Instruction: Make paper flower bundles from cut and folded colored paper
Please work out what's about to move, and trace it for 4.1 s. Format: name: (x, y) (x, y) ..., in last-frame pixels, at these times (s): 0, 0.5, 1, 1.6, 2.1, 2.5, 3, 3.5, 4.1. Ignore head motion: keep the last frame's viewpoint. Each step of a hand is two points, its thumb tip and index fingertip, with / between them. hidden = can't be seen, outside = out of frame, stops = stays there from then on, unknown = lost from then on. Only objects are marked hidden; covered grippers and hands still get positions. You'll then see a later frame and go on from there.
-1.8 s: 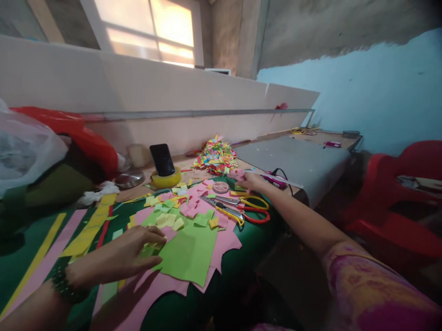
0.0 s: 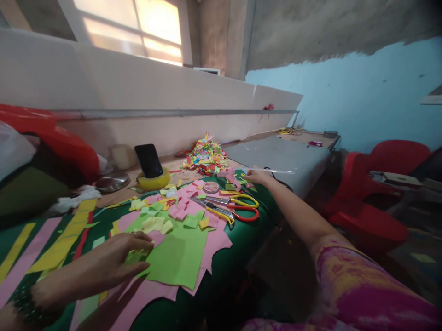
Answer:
pink hot glue gun: (229, 176) (229, 176) (229, 176) (229, 176) (229, 176) (229, 176) (229, 176) (229, 176) (232, 160)

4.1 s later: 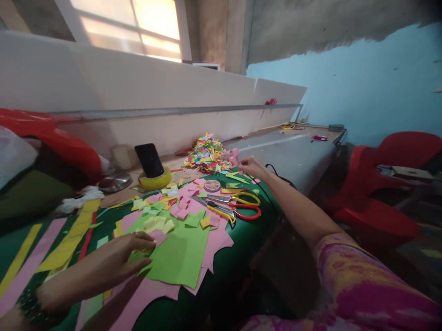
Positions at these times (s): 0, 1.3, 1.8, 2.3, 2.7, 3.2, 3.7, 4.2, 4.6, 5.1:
pink hot glue gun: (233, 157) (232, 173) stops
yellow and red paper ribbon tails: (230, 190) (231, 181) (194, 210) (182, 221) (171, 239) stops
right hand: (238, 167)/(239, 172) (235, 183)/(240, 186) (195, 214)/(192, 199) (182, 222)/(183, 209) (173, 233)/(170, 228) (177, 235)/(174, 232) (175, 237)/(172, 232) (174, 237)/(172, 234) (176, 236)/(175, 232) (177, 238)/(170, 242)

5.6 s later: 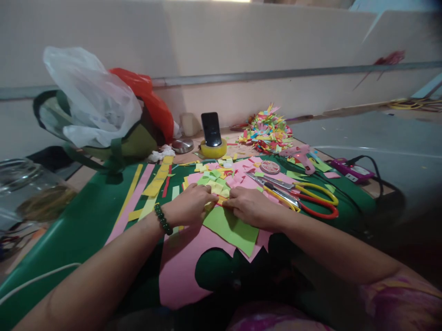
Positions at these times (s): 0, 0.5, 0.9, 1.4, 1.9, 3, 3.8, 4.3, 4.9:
yellow and red paper ribbon tails: (225, 202) (224, 203) (225, 202) (223, 201) (224, 203) (226, 202) (235, 209) (234, 211) (230, 207)
left hand: (206, 207)/(214, 209) (203, 203)/(216, 200) (201, 209)/(208, 214) (203, 210)/(207, 215) (201, 210)/(205, 217) (204, 207)/(212, 215) (201, 202)/(213, 210) (199, 208)/(214, 215) (180, 149)/(177, 161)
right hand: (233, 206)/(223, 209) (233, 208)/(225, 211) (233, 210)/(224, 210) (234, 210)/(224, 211) (233, 205)/(224, 206) (233, 205)/(224, 209) (239, 191)/(229, 196) (247, 200)/(241, 210) (315, 194)/(303, 190)

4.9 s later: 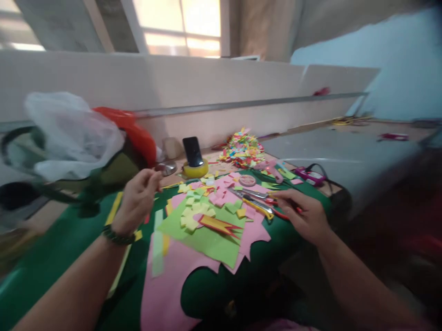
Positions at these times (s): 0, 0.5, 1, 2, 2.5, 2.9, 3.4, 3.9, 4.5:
pink hot glue gun: (271, 168) (271, 168) (267, 166) (215, 206) (216, 206) stops
left hand: (162, 175)/(159, 186) (180, 193)/(170, 207) (178, 229)/(194, 227) (185, 231)/(193, 232) unknown
right hand: (277, 200)/(269, 198) (286, 185)/(285, 189) (265, 170)/(272, 173) (215, 217)/(234, 224) (217, 217)/(235, 221) (216, 217)/(234, 222) (219, 219)/(234, 223) (218, 217)/(237, 224) (218, 221)/(235, 225)

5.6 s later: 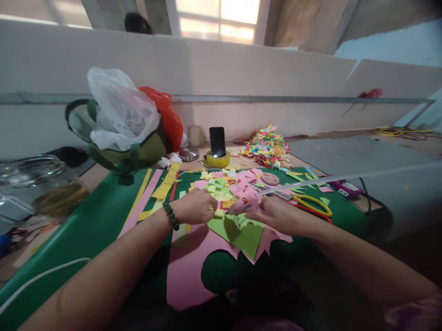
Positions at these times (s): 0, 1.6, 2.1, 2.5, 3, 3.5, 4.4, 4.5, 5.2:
pink hot glue gun: (246, 199) (301, 174) stops
yellow and red paper ribbon tails: (233, 204) (233, 204) (233, 204) (233, 204) (233, 204) (233, 204) (233, 204) (233, 204) (243, 203)
left hand: (212, 210)/(211, 216) (214, 210)/(215, 214) (212, 209)/(211, 216) (211, 209)/(213, 211) (210, 213)/(221, 209) (212, 217)/(222, 215) (211, 210)/(220, 205) (211, 210)/(219, 206) (202, 194)/(210, 188)
right hand: (243, 211)/(258, 218) (311, 176)/(307, 172) unknown

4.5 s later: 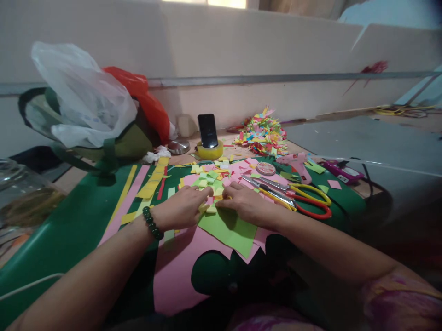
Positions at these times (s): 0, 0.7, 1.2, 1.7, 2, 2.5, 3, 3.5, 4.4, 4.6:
yellow and red paper ribbon tails: (220, 199) (237, 200) (222, 190) (221, 189) (222, 190) (222, 189) (222, 188) (219, 185) (224, 192) (222, 192)
green paper ribbon tails: (226, 209) (233, 208) (209, 194) (203, 194) (203, 194) (201, 192) (200, 191) (196, 188) (201, 195) (199, 195)
yellow looped paper flower: (210, 200) (204, 195) (201, 168) (196, 165) (199, 165) (202, 160) (202, 160) (197, 157) (202, 165) (200, 165)
left hand: (200, 208)/(210, 202) (190, 191)/(199, 184) (204, 169)/(197, 164) (205, 174)/(199, 163) (207, 177)/(200, 162) (205, 172)/(203, 173) (207, 172)/(203, 170) (203, 169)/(199, 168) (207, 175)/(204, 171) (206, 174)/(203, 170)
right hand: (226, 203)/(215, 206) (215, 191)/(212, 179) (211, 164)/(209, 157) (201, 169)/(205, 162) (202, 174)/(202, 165) (205, 169)/(205, 161) (208, 160)/(207, 155) (232, 136)/(229, 138) (204, 175)/(203, 160) (207, 170)/(206, 156)

